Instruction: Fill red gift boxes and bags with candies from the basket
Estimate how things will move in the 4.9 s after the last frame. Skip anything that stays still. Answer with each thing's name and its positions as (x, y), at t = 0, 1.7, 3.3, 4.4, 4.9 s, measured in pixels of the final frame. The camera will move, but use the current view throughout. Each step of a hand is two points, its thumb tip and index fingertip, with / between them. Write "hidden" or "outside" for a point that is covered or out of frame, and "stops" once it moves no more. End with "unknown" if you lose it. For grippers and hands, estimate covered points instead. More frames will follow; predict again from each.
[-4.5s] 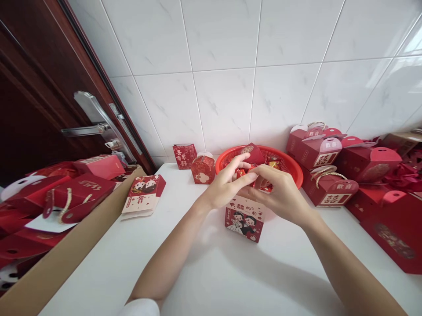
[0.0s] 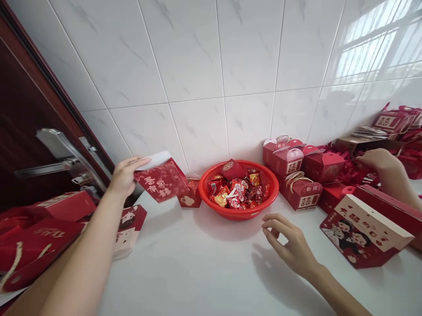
dark red floral gift bag with gold characters: (162, 179) (227, 249) stops
left hand: (153, 158)/(147, 162) (251, 188)/(250, 189) unknown
right hand: (267, 229)/(265, 234) (257, 163)/(258, 166) (260, 161)/(260, 162) (263, 160)/(264, 162) (262, 160)/(264, 163)

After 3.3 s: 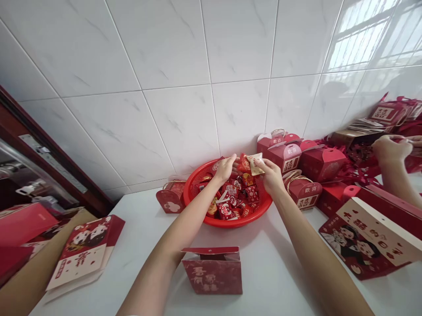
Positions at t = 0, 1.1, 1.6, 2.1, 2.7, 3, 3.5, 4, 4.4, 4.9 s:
bunch of red and gold candy packets: (252, 165) (254, 165) (254, 165) (253, 166) (255, 165) (246, 171) (231, 193) (224, 203) (224, 208) (236, 198)
right hand: (254, 161)/(254, 161) (257, 159)/(259, 161) (257, 159)/(259, 162) (257, 159)/(258, 161) (258, 158)/(260, 162) (245, 165)/(248, 168) (220, 190)/(218, 171) (218, 191)/(215, 196) (216, 196)/(224, 209) (233, 189)/(237, 202)

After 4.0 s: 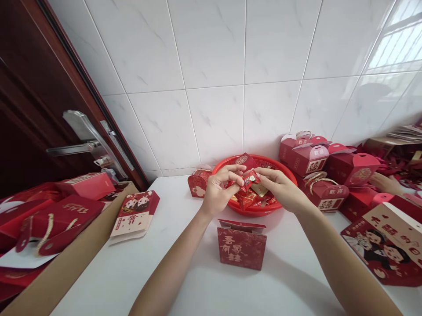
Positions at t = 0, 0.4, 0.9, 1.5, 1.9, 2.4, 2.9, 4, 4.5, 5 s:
dark red floral gift bag with gold characters: (242, 246) (242, 246) (242, 239) (239, 231) (247, 239) (247, 241) (248, 242) (249, 233) (246, 232) (244, 233)
bunch of red and gold candy packets: (256, 184) (256, 189) (268, 180) (259, 180) (250, 189) (244, 205) (245, 209) hidden hidden hidden
left hand: (244, 182)/(242, 188) (240, 180)/(243, 187) (233, 226)/(239, 230) (233, 198)/(247, 205) (241, 218)/(244, 204) (237, 227)/(245, 208) (237, 227)/(243, 210) (242, 224)/(256, 203) (236, 222)/(252, 202) (231, 213)/(233, 214)
right hand: (253, 173)/(246, 180) (252, 176)/(255, 190) (268, 172)/(267, 185) (269, 179)/(262, 188) (258, 189)/(244, 190) (249, 205)/(251, 219) (246, 205)/(249, 218) (254, 205)/(251, 207) (263, 217)/(256, 211) (251, 210)/(270, 217)

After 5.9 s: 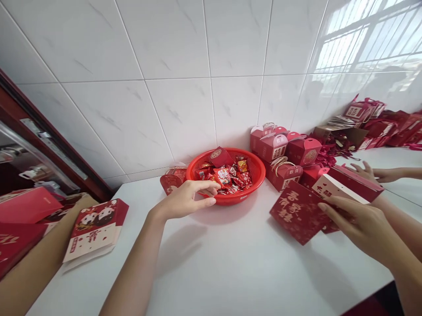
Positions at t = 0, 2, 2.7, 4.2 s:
dark red floral gift bag with gold characters: (300, 212) (318, 210) stops
red and cream gift bag with two cartoon faces: (97, 229) hidden (236, 240) (225, 222)
right hand: (320, 203)/(321, 209) (250, 218)/(246, 224) (248, 235)/(233, 220) (242, 167)/(237, 163)

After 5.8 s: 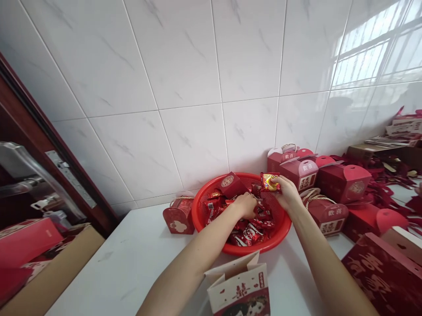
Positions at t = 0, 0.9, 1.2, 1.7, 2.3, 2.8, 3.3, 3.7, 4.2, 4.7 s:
bunch of red and orange candy packets: (270, 183) (250, 184) (250, 185) (256, 184) (264, 179) stops
small dark red wrapped candy: hidden hidden hidden hidden hidden hidden hidden hidden (253, 205) (241, 190)
right hand: (270, 180)/(274, 179) (251, 182)/(250, 184) (249, 185)/(251, 186) (253, 181)/(255, 184) (261, 175)/(265, 180) (263, 175)/(267, 179) stops

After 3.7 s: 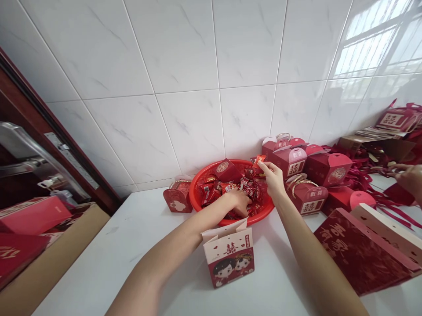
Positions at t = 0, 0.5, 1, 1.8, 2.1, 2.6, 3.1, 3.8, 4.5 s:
bunch of red and orange candy packets: (259, 164) (259, 164) (258, 165) (254, 166) (246, 165) (239, 170) (237, 171) (238, 180) (248, 198)
small dark red wrapped candy: hidden (245, 188) (235, 174) (226, 171) (211, 184) (209, 186) (202, 188) (199, 208) hidden
left hand: (244, 214)/(248, 213) (248, 198)/(245, 196) (245, 177)/(242, 176) (237, 173)/(236, 169) (220, 186)/(219, 177) (220, 190)/(215, 178) (214, 185)/(215, 182) (215, 209)/(217, 208) (216, 230)/(226, 233)
right hand: (256, 160)/(260, 166) (257, 160)/(260, 166) (256, 161)/(259, 167) (255, 160)/(254, 166) (249, 160)/(245, 163) (241, 167)/(239, 175) (241, 169)/(238, 173) (242, 174)/(239, 180) (251, 197)/(252, 199)

